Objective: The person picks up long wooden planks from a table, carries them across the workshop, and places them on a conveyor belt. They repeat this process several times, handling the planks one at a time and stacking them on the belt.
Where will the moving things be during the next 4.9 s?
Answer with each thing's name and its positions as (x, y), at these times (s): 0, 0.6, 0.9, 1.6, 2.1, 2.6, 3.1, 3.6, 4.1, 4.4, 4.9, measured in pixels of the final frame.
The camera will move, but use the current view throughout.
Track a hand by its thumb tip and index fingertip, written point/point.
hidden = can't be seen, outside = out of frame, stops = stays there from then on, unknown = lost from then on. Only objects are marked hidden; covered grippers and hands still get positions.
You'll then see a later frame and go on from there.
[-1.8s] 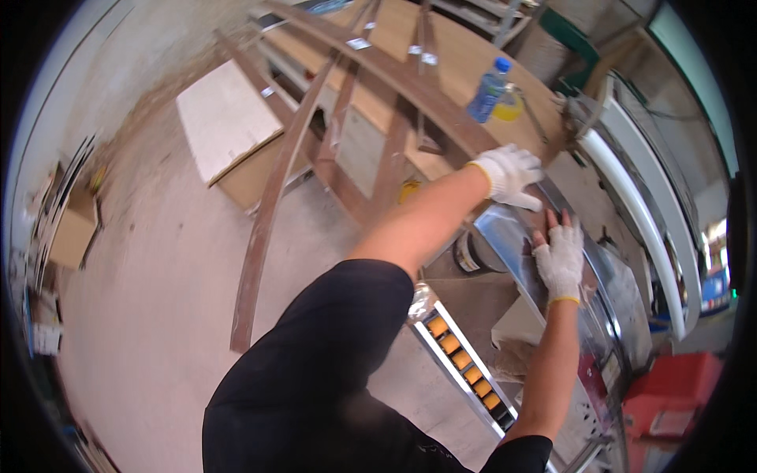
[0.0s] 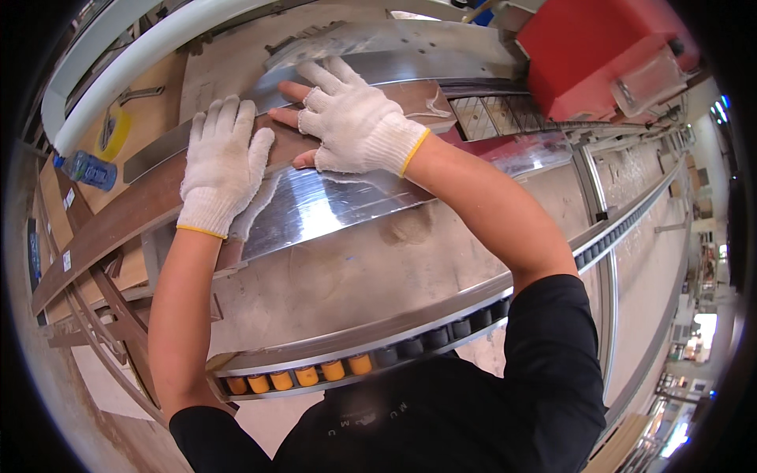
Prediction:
long brown wooden plank: (148, 201) (192, 168) (246, 135) (380, 114) (380, 113) (438, 124) (437, 132) (486, 115) (497, 112) (512, 114) (543, 126)
left hand: (258, 136)/(245, 107) (288, 125)/(284, 104) (372, 96)/(366, 84) (335, 112)/(328, 89) (471, 95)/(452, 89) (530, 111)/(506, 104) (300, 156)/(288, 128) (230, 176)/(222, 149) (414, 114)/(392, 94) (494, 107)/(472, 103) (529, 121)/(506, 120)
right hand: (295, 158)/(275, 110) (297, 130)/(296, 91) (387, 94)/(388, 66) (452, 85)/(451, 75) (528, 180)/(529, 160) (593, 260)/(595, 251) (589, 276)/(586, 268) (583, 268)/(579, 259) (585, 263)/(583, 250) (590, 274)/(587, 259) (594, 283)/(596, 270)

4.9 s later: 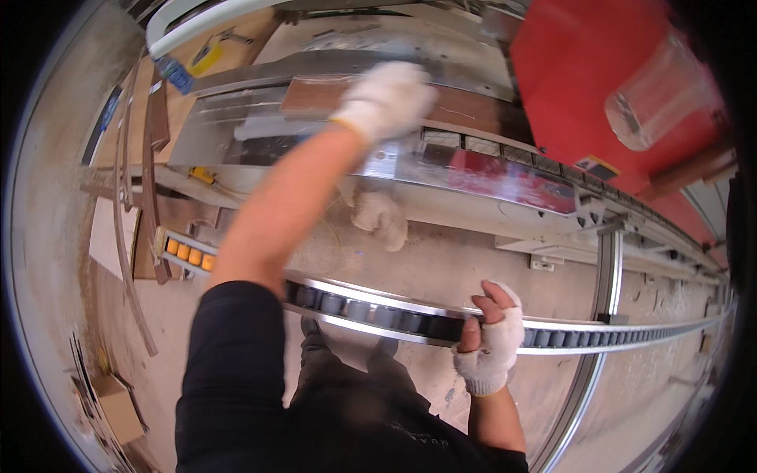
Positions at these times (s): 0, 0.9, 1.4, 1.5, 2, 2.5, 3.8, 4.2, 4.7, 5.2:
long brown wooden plank: (132, 199) (132, 199) (132, 199) (132, 199) (132, 199) (139, 310) (140, 268) (183, 183) (233, 105) (249, 101)
left hand: (431, 94)/(415, 95) (475, 170)/(477, 169) (81, 366)/(84, 362) (98, 364)/(101, 363) (133, 316)/(142, 314) (123, 305)/(127, 301) (70, 309)/(71, 299) (93, 192)/(101, 182) (129, 120)/(138, 117) (148, 97)/(154, 105)
right hand: (469, 321)/(475, 301) (444, 362)/(456, 339) (177, 313)/(172, 296) (160, 273)/(157, 257) (158, 293)/(157, 279) (217, 424)/(213, 411) outside (229, 348)/(206, 296) (284, 78)/(294, 54) (331, 54)/(337, 39)

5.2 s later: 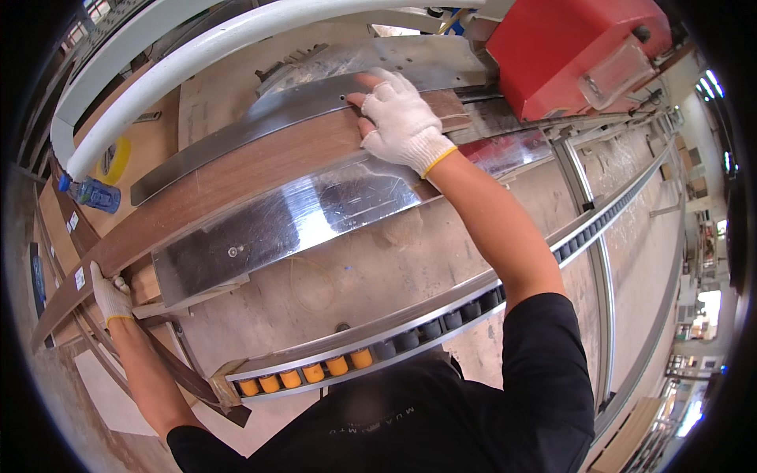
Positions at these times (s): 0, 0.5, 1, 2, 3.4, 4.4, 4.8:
long brown wooden plank: (201, 195) (225, 187) (264, 159) (230, 165) (215, 175) (256, 152) (279, 149)
left hand: (91, 258)/(104, 263) (117, 225)/(107, 243) (254, 183)/(250, 127) (343, 168)/(324, 147) (145, 223)/(147, 226) (140, 192)/(134, 177) (197, 160)/(194, 139)
right hand: (365, 119)/(357, 97) (413, 111)/(403, 91) (325, 140)/(326, 115) (425, 92)/(421, 67) (320, 124)/(314, 102) (309, 129)/(308, 90) (320, 131)/(322, 102)

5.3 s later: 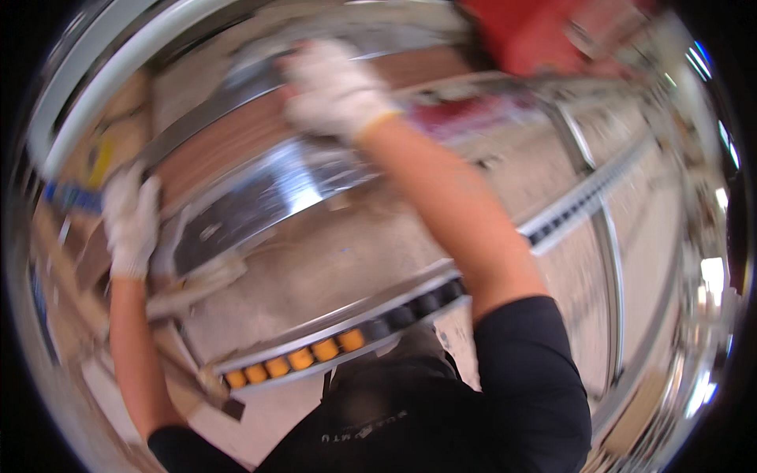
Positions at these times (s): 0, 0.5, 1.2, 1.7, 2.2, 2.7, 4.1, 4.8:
long brown wooden plank: (254, 124) (201, 177) (303, 127) (459, 93) (530, 88) hidden hidden hidden
white-topped wooden cart: (133, 408) (133, 408) (133, 408) (133, 408) (133, 408) (133, 408) (141, 436) (141, 437)
left hand: (157, 178)/(147, 156) (177, 182)/(161, 161) (247, 158)/(234, 155) (415, 102)/(403, 104) (519, 47)/(509, 50) unknown
right hand: (294, 92)/(297, 72) (230, 150)/(215, 117) (377, 98)/(353, 66) (535, 290)/(537, 272) (537, 272)/(541, 258) (516, 315)/(526, 289) (139, 430)/(145, 423) (142, 427)/(151, 424)

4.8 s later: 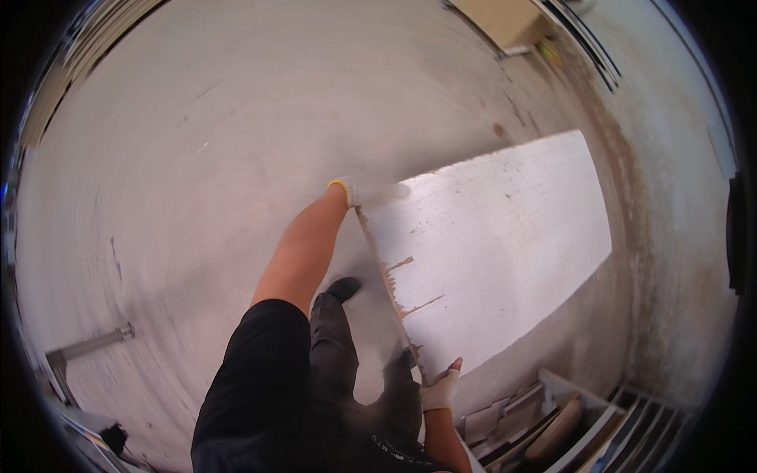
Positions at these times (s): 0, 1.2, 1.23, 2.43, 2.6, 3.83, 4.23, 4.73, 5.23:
white-topped wooden cart: (491, 242) (502, 228) (501, 225) (504, 213) (503, 213) (494, 218) (498, 230) (494, 219) (491, 215)
left hand: (407, 194)/(394, 191) (403, 162)/(376, 166) (402, 163)/(376, 167) (401, 150)/(379, 150) (403, 153)/(379, 152) (374, 156)/(363, 152) (396, 167)/(373, 164) (383, 165)/(363, 162) (367, 183)/(359, 172)
right hand: (461, 359)/(445, 348) (459, 338)/(448, 349) (461, 341)/(449, 351) (472, 335)/(458, 341) (473, 336)/(459, 343) (455, 330)/(446, 333) (464, 343)/(452, 350) stops

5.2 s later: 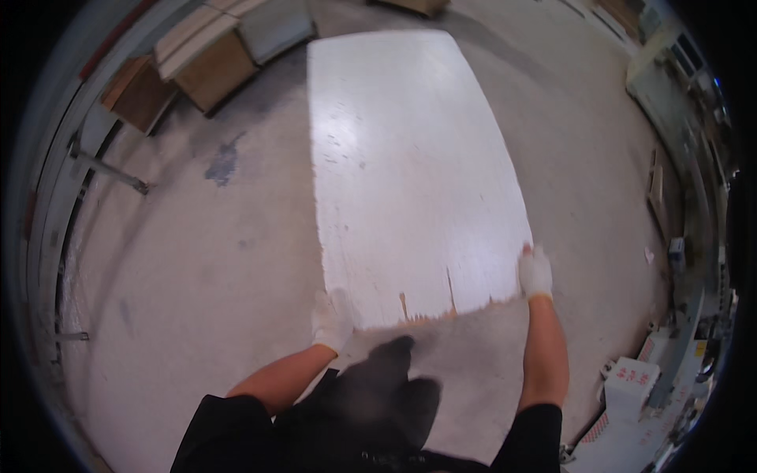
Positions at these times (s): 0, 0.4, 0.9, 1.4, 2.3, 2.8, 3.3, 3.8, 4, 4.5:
white-topped wooden cart: (414, 177) (431, 157) (454, 73) (445, 10) outside outside stops
left hand: (352, 303)/(340, 304) (340, 275)/(332, 274) (415, 185)/(407, 193) (398, 76)/(392, 89) (332, 31)/(325, 39) (474, 106)/(470, 105) (558, 150)/(555, 151) (661, 155)/(654, 158) (643, 139)/(636, 143) (621, 87)/(615, 90)
right hand: (529, 247)/(533, 256) (531, 236)/(536, 247) (547, 123)/(552, 132) (508, 44)/(515, 54) (456, 51)/(458, 47) (553, 242)/(548, 251) (625, 234)/(620, 236) (662, 234)/(659, 234) (675, 193)/(674, 193) (651, 135)/(650, 137)

